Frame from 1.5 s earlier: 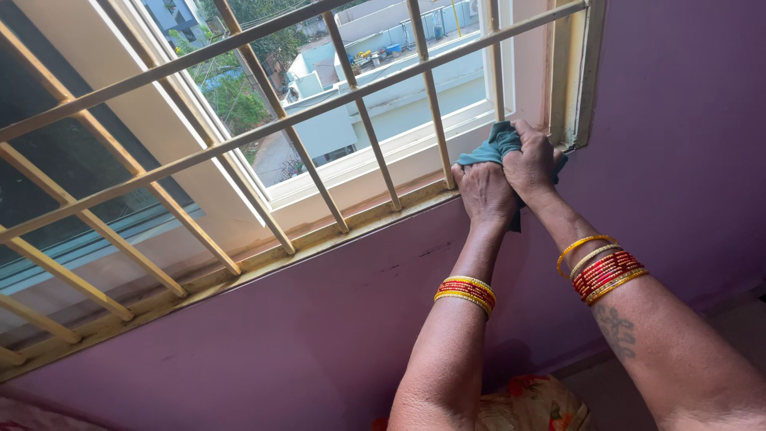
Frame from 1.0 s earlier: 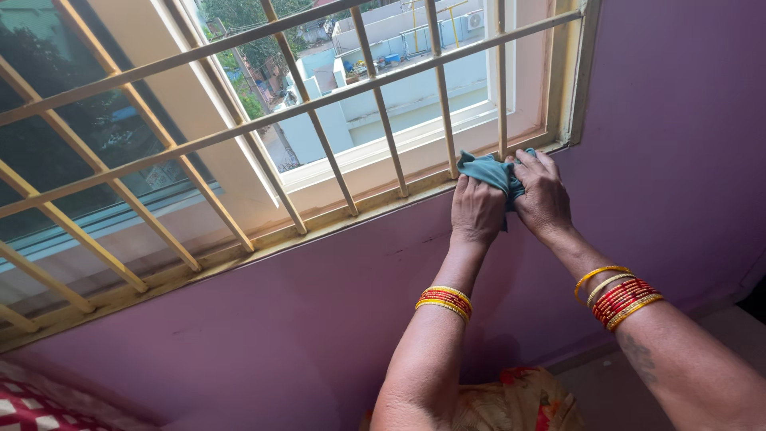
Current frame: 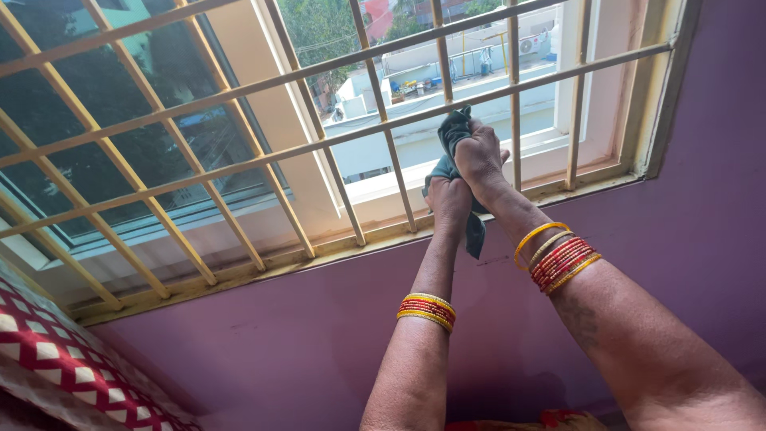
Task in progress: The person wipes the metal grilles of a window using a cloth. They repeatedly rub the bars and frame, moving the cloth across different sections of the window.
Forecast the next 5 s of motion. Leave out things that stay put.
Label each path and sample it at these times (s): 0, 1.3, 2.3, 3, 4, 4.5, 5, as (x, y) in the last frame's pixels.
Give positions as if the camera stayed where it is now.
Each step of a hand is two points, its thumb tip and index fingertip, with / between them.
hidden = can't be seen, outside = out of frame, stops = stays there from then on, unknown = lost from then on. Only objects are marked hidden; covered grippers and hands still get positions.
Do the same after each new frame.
teal cloth: (451, 156) (439, 257) (397, 191) (404, 219) (336, 167) (338, 199) (342, 231)
left hand: (461, 177)/(466, 166) (409, 253)/(397, 237) (432, 215)/(405, 205) (428, 233)/(408, 217) (357, 185)/(355, 169) (368, 216)/(360, 218) (365, 233)/(342, 232)
right hand: (459, 131)/(449, 132) (498, 221)/(482, 216) (391, 142)/(381, 145) (421, 220)/(416, 206) (348, 160)/(332, 146) (346, 197)/(333, 192) (360, 228)/(354, 217)

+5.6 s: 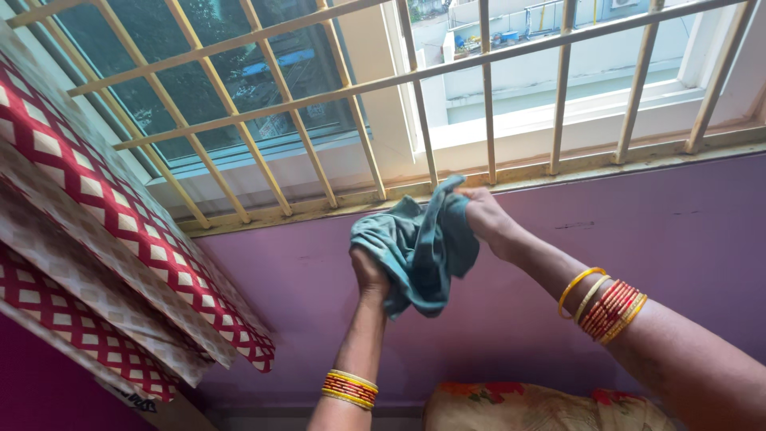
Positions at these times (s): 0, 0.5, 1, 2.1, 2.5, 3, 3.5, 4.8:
teal cloth: (419, 249) (388, 137) (359, 133) (400, 259) (381, 258) (333, 157) (310, 155) (360, 260)
left hand: (365, 229)/(378, 218) (376, 149)/(374, 149) (386, 182)/(373, 175) (374, 265)/(379, 251) (333, 244)/(336, 242) (309, 146)/(317, 142) (335, 162)/(326, 160) (336, 253)/(335, 247)
right hand: (443, 200)/(436, 209) (402, 133)/(387, 117) (363, 123)/(353, 119) (430, 274)/(417, 254) (403, 207)/(400, 212) (340, 121)/(329, 103) (307, 127)/(299, 132) (375, 253)/(371, 246)

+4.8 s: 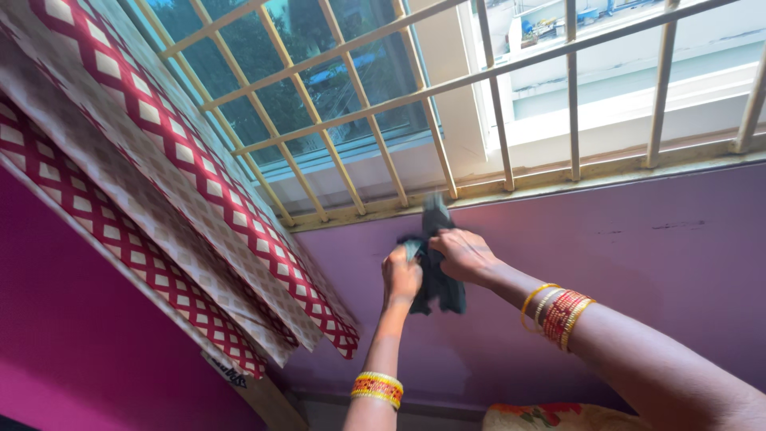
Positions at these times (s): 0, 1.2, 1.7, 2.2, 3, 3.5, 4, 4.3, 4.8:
teal cloth: (434, 266) (431, 235) (475, 239) (505, 234) (525, 341) (533, 251) (523, 231) stops
left hand: (411, 258)/(409, 252) (430, 236)/(420, 225) (444, 227)/(435, 215) (444, 226)/(440, 215) (404, 292)/(418, 297) (478, 219)/(474, 205) (493, 229)/(487, 218) (500, 224)/(498, 214) (496, 230)/(502, 208)
right hand: (450, 259)/(445, 252) (451, 229)/(450, 220) (518, 214)/(513, 208) (581, 212)/(568, 198) (578, 266)/(553, 274) (605, 201)/(606, 182) (538, 200)/(531, 180) (544, 216)/(530, 191) (525, 213)/(515, 197)

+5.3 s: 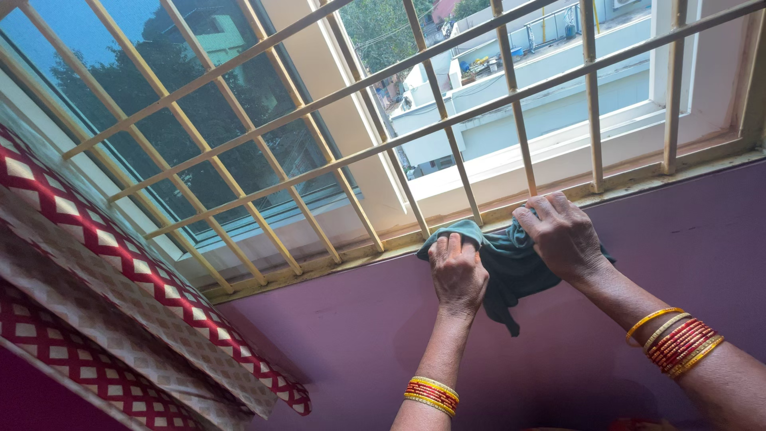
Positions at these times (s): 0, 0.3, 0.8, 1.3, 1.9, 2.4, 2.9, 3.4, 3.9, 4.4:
teal cloth: (505, 263) (492, 272) (505, 263) (550, 245) (561, 243) (579, 229) (588, 233) (593, 236) (618, 229) (636, 222)
left hand: (474, 255)/(471, 249) (475, 254)/(472, 242) (473, 258)/(473, 250) (517, 230)/(516, 222) (528, 234)/(521, 221) (531, 225)/(521, 219) (531, 227)/(523, 222) (529, 229)/(520, 226) (551, 229)/(539, 221) (547, 232)/(535, 221)
right hand: (531, 224)/(519, 212) (505, 239)/(494, 226) (538, 230)/(531, 219) (583, 214)/(574, 196) (602, 203)/(591, 193) (655, 188)/(652, 165) (675, 181)/(671, 166) (676, 191)/(656, 171) (717, 161)/(710, 156) (747, 144)/(764, 144)

